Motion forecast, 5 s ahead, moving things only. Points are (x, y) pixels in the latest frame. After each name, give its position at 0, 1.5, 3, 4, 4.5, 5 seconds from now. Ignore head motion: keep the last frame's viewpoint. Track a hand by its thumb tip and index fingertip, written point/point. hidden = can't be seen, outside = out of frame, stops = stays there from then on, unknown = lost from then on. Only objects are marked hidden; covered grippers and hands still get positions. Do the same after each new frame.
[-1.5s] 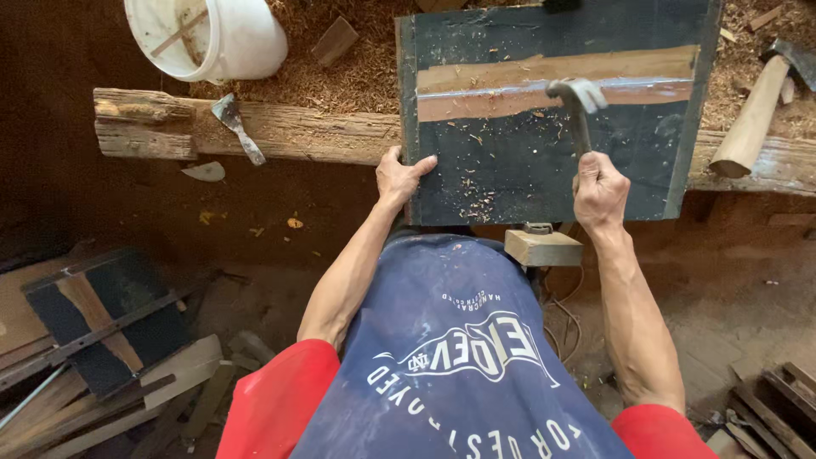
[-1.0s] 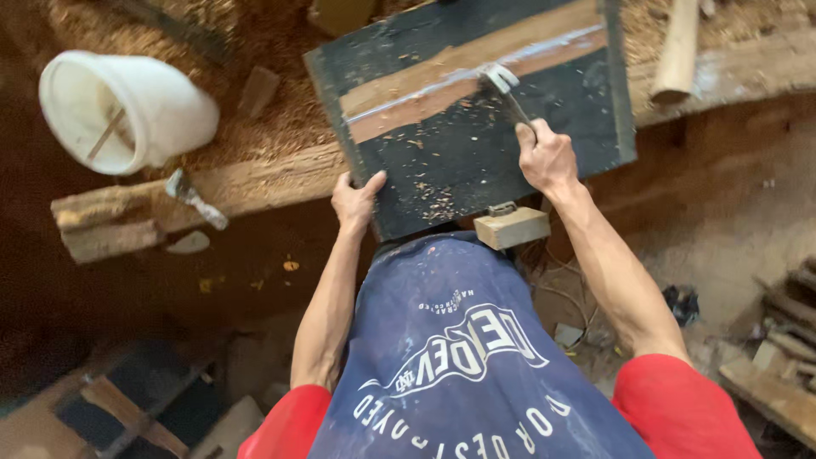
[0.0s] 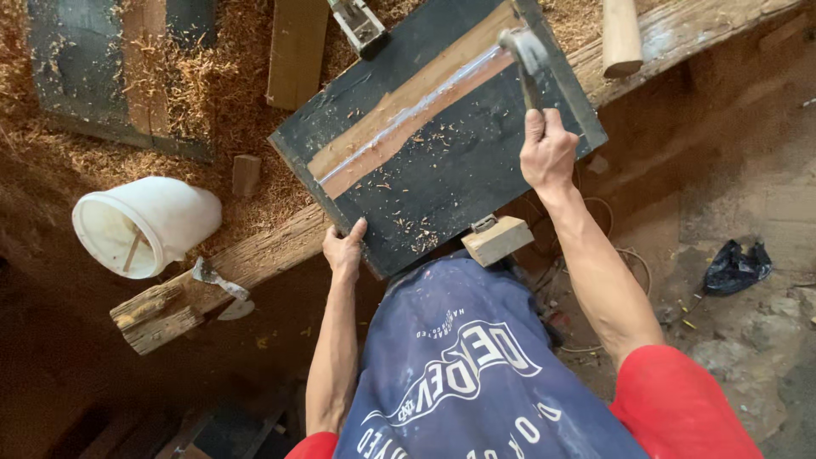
claw hammer: (530, 84) (439, 143) (576, 302) (646, 239) (558, 114) (546, 115)
dark wooden panel in bar clamp: (437, 131) (428, 126) (436, 146) (449, 148) (437, 139) (429, 130)
left hand: (363, 222)/(351, 221) (359, 221)/(348, 221) (489, 259)/(481, 223) (509, 245)/(490, 230) (519, 228)/(504, 225) (520, 234)/(499, 218)
right hand: (525, 111)/(529, 126) (445, 158)/(465, 161) (564, 327)/(565, 339) (665, 270)/(660, 261) (595, 143)/(585, 136) (575, 120)/(572, 115)

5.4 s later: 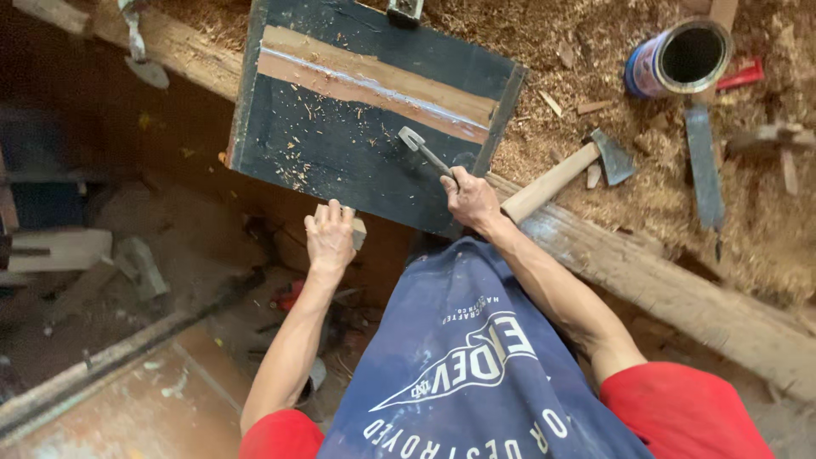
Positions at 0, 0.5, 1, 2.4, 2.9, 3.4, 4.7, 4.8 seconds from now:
claw hammer: (433, 158) (419, 159) (500, 98) (557, 105) stops
dark wooden panel in bar clamp: (372, 108) (376, 115) (373, 110) (361, 96) outside outside outside outside
left hand: (344, 239)/(345, 212) (345, 226)/(347, 212) (344, 232)/(345, 209) (399, 212)/(397, 161) outside outside outside outside
right hand: (443, 177)/(449, 174) (436, 178)/(441, 175) (500, 130)/(502, 131) (458, 67)/(455, 88) outside (265, 86)/(283, 42) (135, 4)/outside outside

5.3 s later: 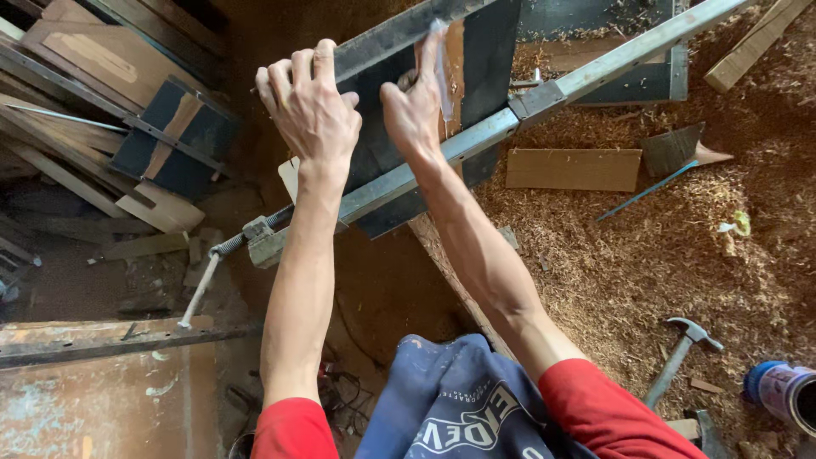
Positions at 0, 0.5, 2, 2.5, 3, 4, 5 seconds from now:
claw hammer: (673, 360) (673, 360) (673, 360) (673, 360) (673, 360) (712, 406) (596, 400)
dark wooden panel in bar clamp: (395, 108) (408, 114) hidden hidden (461, 217) (518, 298) (520, 287)
right hand: (392, 92)/(446, 22) (451, 153)/(473, 103) (501, 258)/(523, 233) (486, 305)/(499, 281) (612, 373)/(637, 353) (694, 421)/(696, 424) (604, 426)/(611, 408)

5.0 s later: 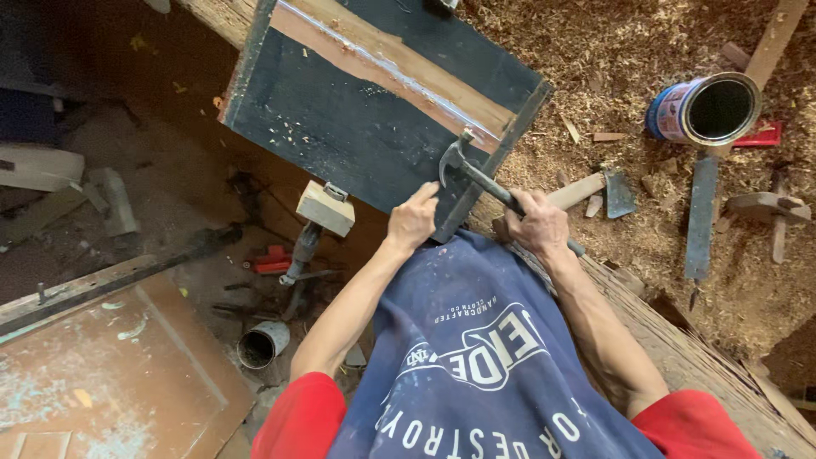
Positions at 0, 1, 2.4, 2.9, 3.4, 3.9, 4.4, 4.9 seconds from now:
claw hammer: (491, 186) (515, 187) stops
open blue tin can: (704, 110) (704, 110) (704, 110) (704, 110) (622, 92) (581, 113) stops
left hand: (431, 202)/(435, 187) (408, 188)/(375, 129) (408, 188)/(377, 135) (410, 192)/(393, 164) (423, 198)/(406, 172) (418, 221)/(416, 202) (422, 222)/(418, 200) (431, 213)/(427, 198)
right hand: (507, 209)/(513, 190) (448, 160)/(479, 119) (421, 183)/(431, 164) (623, 137)/(636, 125) (605, 124)/(604, 127) (612, 109)/(614, 108) (574, 126)/(578, 124) (594, 109)/(595, 119)

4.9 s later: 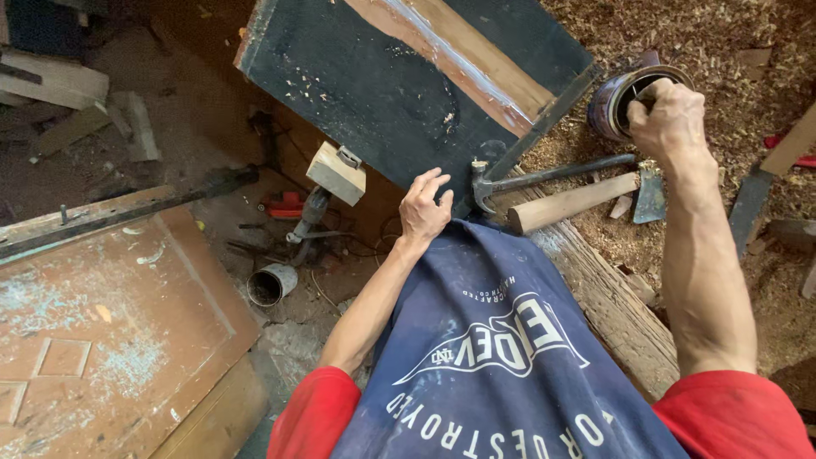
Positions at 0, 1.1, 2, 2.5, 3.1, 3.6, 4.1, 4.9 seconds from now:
metal putty knife: outside outside outside outside outside outside outside (406, 1)
left hand: (448, 192)/(447, 176) (489, 183)/(489, 165) outside outside (393, 69)/(385, 59) (425, 110)/(387, 79) (421, 109)/(388, 80) (415, 108)/(386, 80)
right hand: (650, 99)/(649, 111) (647, 105)/(644, 115) (443, 120)/(451, 138) (421, 103)/(427, 117) outside outside outside (415, 18)/(402, 1)

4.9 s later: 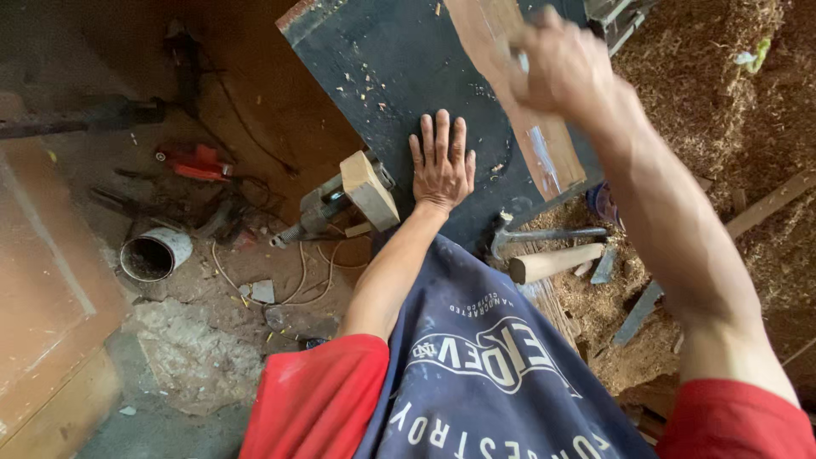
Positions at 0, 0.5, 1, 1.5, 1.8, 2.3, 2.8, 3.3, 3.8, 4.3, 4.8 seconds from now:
metal putty knife: (523, 59) (539, 132) (551, 188) (590, 211) (560, 210) (564, 203) (556, 182) (534, 173) (537, 150) hidden hidden

